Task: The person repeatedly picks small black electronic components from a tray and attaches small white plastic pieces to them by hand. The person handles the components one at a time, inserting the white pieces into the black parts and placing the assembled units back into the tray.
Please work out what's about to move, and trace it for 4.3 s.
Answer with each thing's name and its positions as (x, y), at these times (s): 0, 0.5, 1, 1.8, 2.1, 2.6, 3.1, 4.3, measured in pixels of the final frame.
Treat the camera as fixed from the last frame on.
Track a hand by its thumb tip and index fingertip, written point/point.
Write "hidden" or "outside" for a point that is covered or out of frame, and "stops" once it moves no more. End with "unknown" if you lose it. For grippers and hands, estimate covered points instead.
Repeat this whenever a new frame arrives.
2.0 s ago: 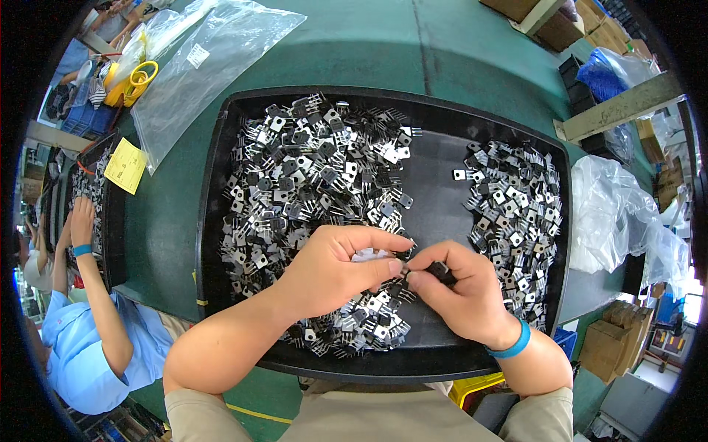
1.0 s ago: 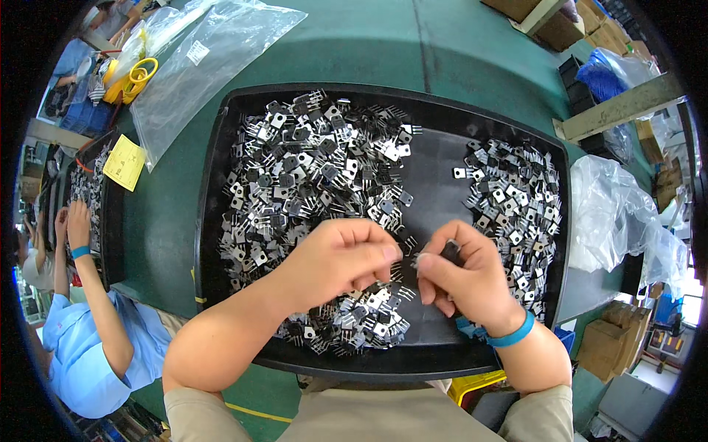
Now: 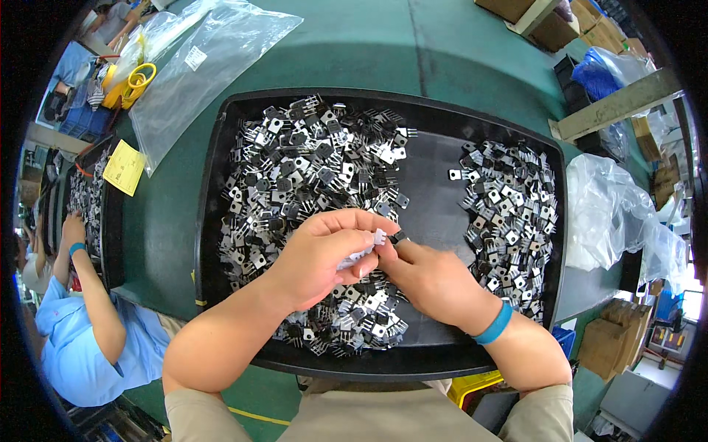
handful of small white plastic pieces: (356, 255) (352, 238) (362, 261) (359, 254) (361, 260) (363, 244) (361, 240) (366, 259)
handful of black electronic components: hidden hidden hidden (446, 266) (434, 272) (447, 254) hidden (441, 280)
black three-pin transistor: (398, 238) (417, 242) (409, 259) (413, 262) (405, 267) (420, 262) hidden hidden
black three-pin transistor: hidden hidden hidden hidden hidden hidden (408, 289) (409, 263)
small white plastic piece: (379, 236) (378, 243) (390, 265) (398, 265) (393, 270) hidden hidden hidden
small white plastic piece: hidden hidden hidden hidden hidden hidden (387, 242) (395, 267)
left hand: (371, 237)/(391, 231) (381, 252)/(389, 244) (391, 275)/(393, 266) (390, 270)/(391, 265) (392, 275)/(389, 277) (379, 248)/(394, 242) (385, 248)/(392, 234) (395, 272)/(408, 241)
right hand: (400, 276)/(397, 269) (425, 253)/(418, 235) (418, 265)/(416, 250) (421, 265)/(416, 250) (408, 269)/(407, 256) (414, 263)/(414, 257) (402, 295)/(408, 282) (414, 274)/(415, 256)

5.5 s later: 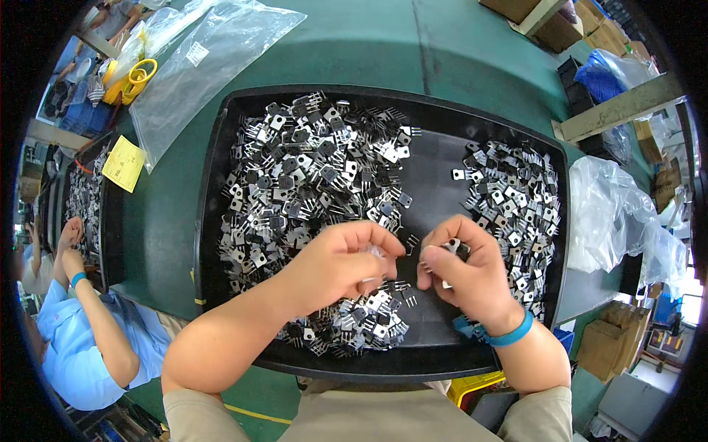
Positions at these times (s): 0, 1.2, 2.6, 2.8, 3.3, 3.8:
handful of black electronic components: (456, 251) (463, 275) (460, 273) (451, 277) (478, 263) (564, 282)
black three-pin transistor: hidden (432, 269) (427, 267) (419, 271) (446, 255) (553, 274)
small white plastic piece: hidden (386, 260) (408, 268) (404, 271) (430, 254) (545, 271)
left hand: (390, 264)/(398, 256) (386, 253)/(396, 231) (393, 261)/(398, 264) (397, 275)/(396, 276) (385, 251)/(381, 263) (386, 251)/(383, 263)
right hand: (423, 259)/(421, 251) (425, 280)/(430, 262) (424, 280)/(426, 263) (418, 282)/(420, 266) (446, 268)/(441, 240) (551, 282)/(557, 269)

